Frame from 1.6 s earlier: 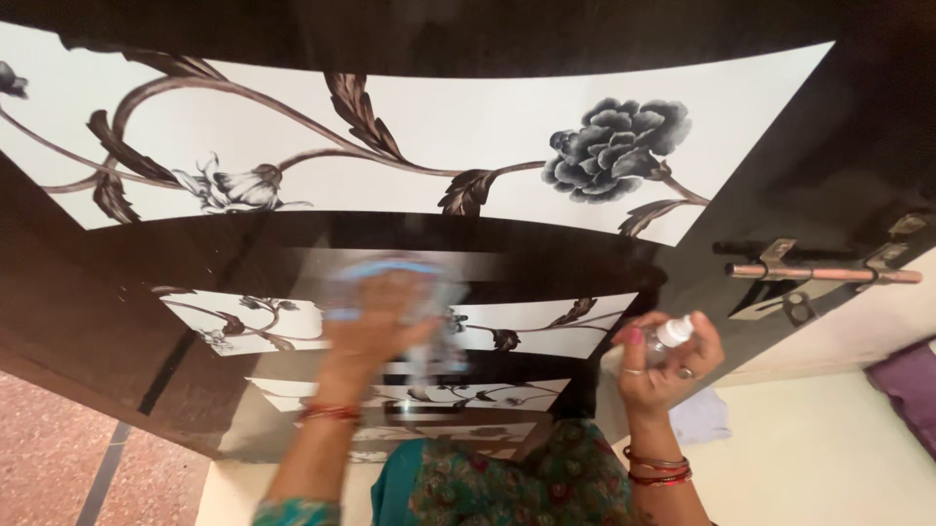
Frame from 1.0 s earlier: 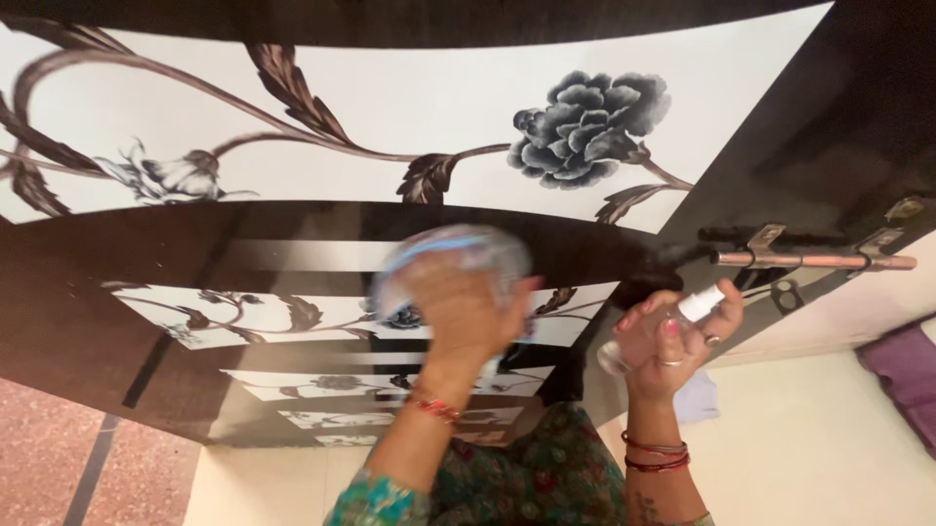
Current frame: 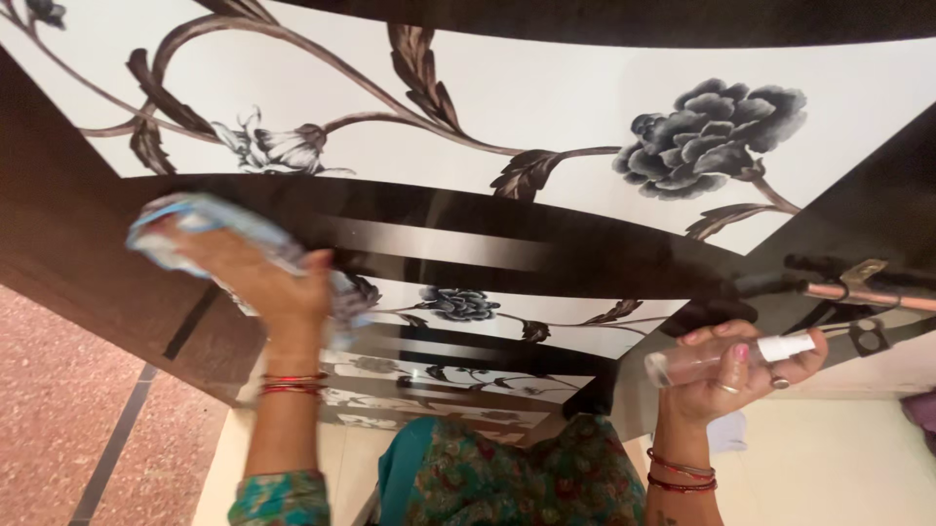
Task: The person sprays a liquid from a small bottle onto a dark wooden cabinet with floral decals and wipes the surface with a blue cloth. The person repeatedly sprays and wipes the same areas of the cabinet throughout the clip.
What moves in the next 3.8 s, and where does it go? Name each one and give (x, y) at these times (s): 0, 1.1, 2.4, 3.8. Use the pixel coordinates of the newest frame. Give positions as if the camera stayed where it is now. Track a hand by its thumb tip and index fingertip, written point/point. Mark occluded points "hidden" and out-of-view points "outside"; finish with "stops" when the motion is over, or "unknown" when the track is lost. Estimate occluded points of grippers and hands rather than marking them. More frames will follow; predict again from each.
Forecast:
blue-edged checked cloth: (234, 251) (436, 58) (272, 247) (638, 161)
small clear spray bottle: (720, 358) (719, 365) (725, 340) (696, 369)
left hand: (324, 254)/(197, 215) outside (323, 225)/(227, 212) (625, 206)/(645, 137)
right hand: (739, 339)/(809, 338) (729, 346)/(798, 339) (714, 313)/(796, 315) (720, 357)/(767, 345)

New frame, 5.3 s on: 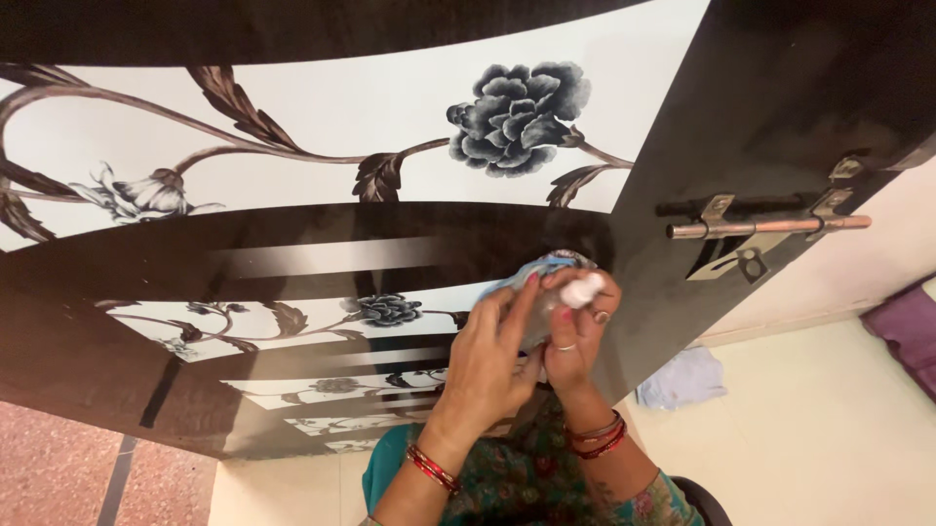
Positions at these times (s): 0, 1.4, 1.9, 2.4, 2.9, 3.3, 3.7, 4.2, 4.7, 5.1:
blue-edged checked cloth: (529, 278) (519, 91) (452, 296) (343, 145) (215, 113) (192, 286) (281, 86) (561, 289) (261, 275) (383, 296)
small clear spray bottle: (556, 307) (391, 377) (376, 379) (292, 396) (255, 403) (246, 410) (289, 377) (365, 359) (295, 411) (309, 394)
left hand: (540, 350)/(534, 276) (395, 366)/(362, 302) (380, 343)/(332, 300) (294, 356)/(217, 330) (282, 369)/(180, 352) (273, 377)/(172, 359) (310, 339)/(234, 315) (392, 337)/(341, 300) (328, 376)/(243, 349) (335, 361)/(268, 332)
right hand: (562, 311)/(581, 276) (453, 163)/(410, 81) (388, 270)/(335, 255) (291, 176)/(252, 101) (244, 170)/(204, 143) (217, 357)/(188, 325) (276, 64)/(285, 22) (510, 275)/(587, 247) (302, 333)/(278, 269) (434, 313)/(439, 256)

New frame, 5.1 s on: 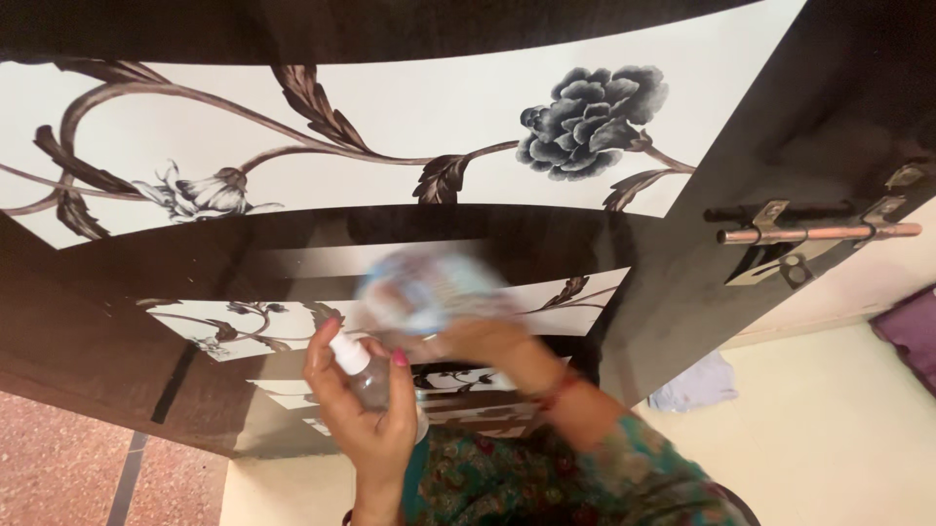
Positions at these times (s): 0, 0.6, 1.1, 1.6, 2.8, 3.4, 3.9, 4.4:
blue-edged checked cloth: (431, 289) (471, 323) (280, 120) (464, 292) (321, 66) (282, 102) (419, 326) (674, 191)
small clear spray bottle: (376, 384) (343, 395) (323, 415) (374, 388) (354, 369) (293, 350) (308, 362) (359, 285)
left hand: (399, 352)/(336, 322) (367, 370)/(300, 346) (349, 383)/(269, 363) (396, 359)/(324, 333) (374, 335)/(301, 309) (310, 312)/(222, 296) (326, 325)/(228, 317) (382, 250)/(312, 227)
right hand: (478, 307)/(492, 250) (431, 362)/(438, 324) (290, 206)/(227, 150) (384, 284)/(345, 209) (168, 42)/outside (246, 132)/(194, 41) (379, 365)/(344, 328) (540, 211)/(642, 141)

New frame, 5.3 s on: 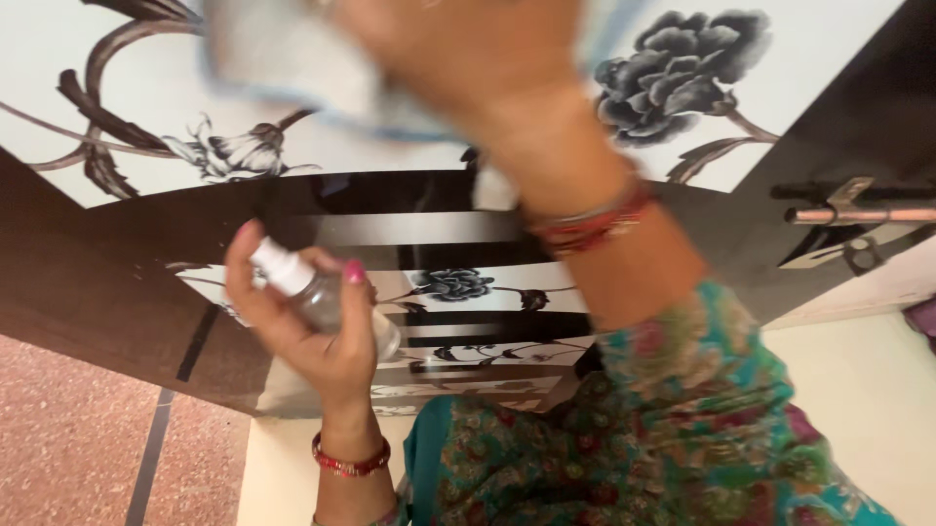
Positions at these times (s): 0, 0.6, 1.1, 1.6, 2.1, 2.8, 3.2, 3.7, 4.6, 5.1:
blue-edged checked cloth: (500, 298) (420, 342) (732, 148) (619, 271) (399, 235) (245, 138) (398, 222) (231, 25) (298, 27) (392, 178)
small clear spray bottle: (325, 301) (317, 348) (396, 320) (400, 318) (405, 325) (610, 234) (643, 194) (631, 209) (664, 197) (673, 227)
left hand: (354, 265)/(261, 233) (342, 318)/(275, 293) (421, 295)/(359, 265) (422, 292)/(361, 261) (419, 310)/(373, 271) (405, 175)/(351, 113) (474, 178)/(427, 121) (265, 13)/outside (451, 105)/(416, 85) (418, 198)/(400, 147)

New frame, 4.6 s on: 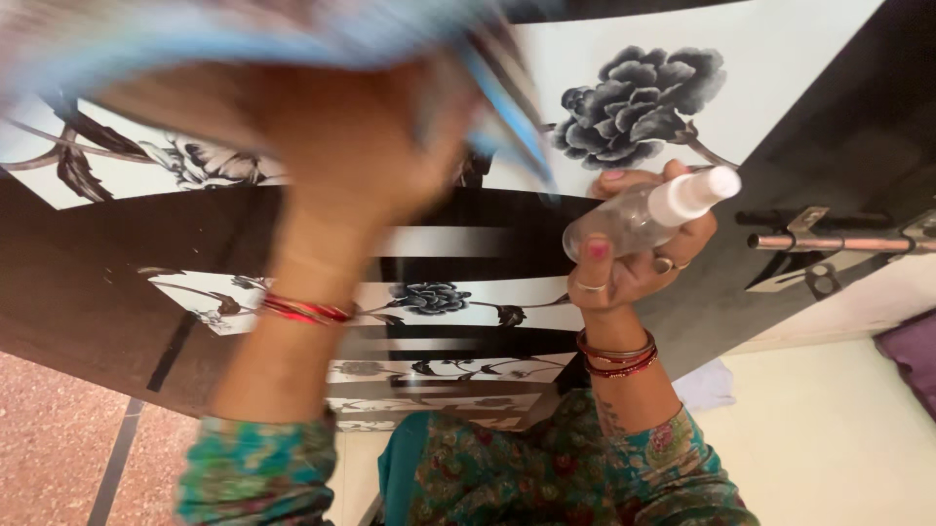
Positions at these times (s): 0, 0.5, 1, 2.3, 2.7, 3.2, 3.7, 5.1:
blue-edged checked cloth: (292, 44) (381, 190) (457, 282) (513, 270) (545, 253) (419, 180) (667, 38) (689, 37)
small clear spray bottle: (641, 219) (651, 248) (659, 234) (580, 285) (482, 266) (359, 283) (355, 276) (392, 309)
left hand: (439, 123)/(407, 102) (407, 211)/(391, 160) (479, 321)/(513, 289) (557, 336)/(557, 258) (519, 302)/(491, 261) (418, 291)/(366, 261) (351, 288)/(347, 258) (407, 308)/(382, 282)
right hand: (601, 237)/(683, 173) (614, 263)/(704, 213) (620, 260)/(726, 205) (559, 306)/(598, 239) (541, 294)/(574, 228) (427, 229)/(408, 173) (657, 29)/outside (672, 43)/outside

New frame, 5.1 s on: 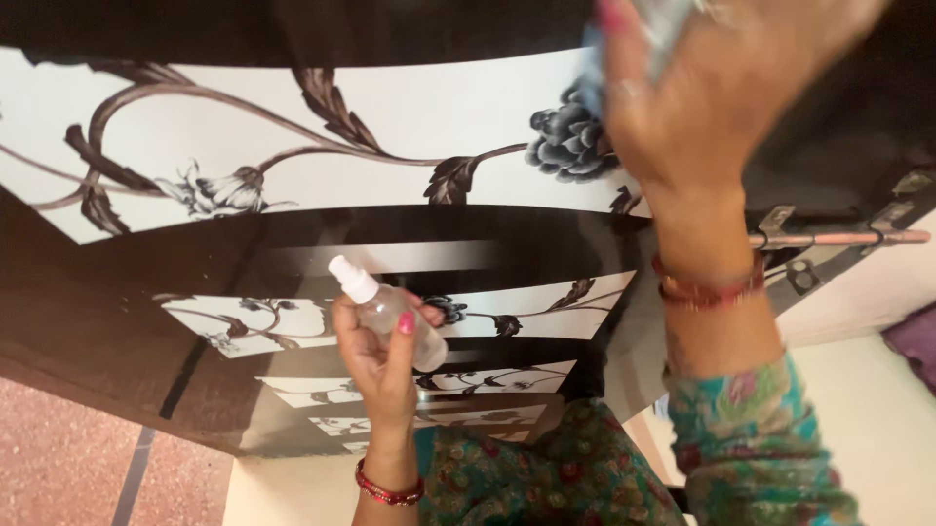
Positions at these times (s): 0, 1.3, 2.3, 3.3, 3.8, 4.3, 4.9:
blue-edged checked cloth: (643, 44) (299, 264) (520, 61) (354, 62) (293, 227) (594, 279) (331, 310)
small clear spray bottle: (390, 316) (335, 370) (373, 351) (367, 352) (330, 365) (367, 322) (355, 356)
left hand: (405, 314)/(380, 291) (362, 343)/(277, 311) (398, 322)/(327, 291) (392, 329)/(319, 291) (353, 341)/(264, 318) (394, 309)/(333, 268) (382, 337)/(319, 304)
right hand: (628, 51)/outside (313, 269)/(241, 267) (512, 110)/(534, 27) (327, 82)/outside (323, 255)/(273, 233) (530, 291)/(591, 259) (358, 343)/(347, 310)

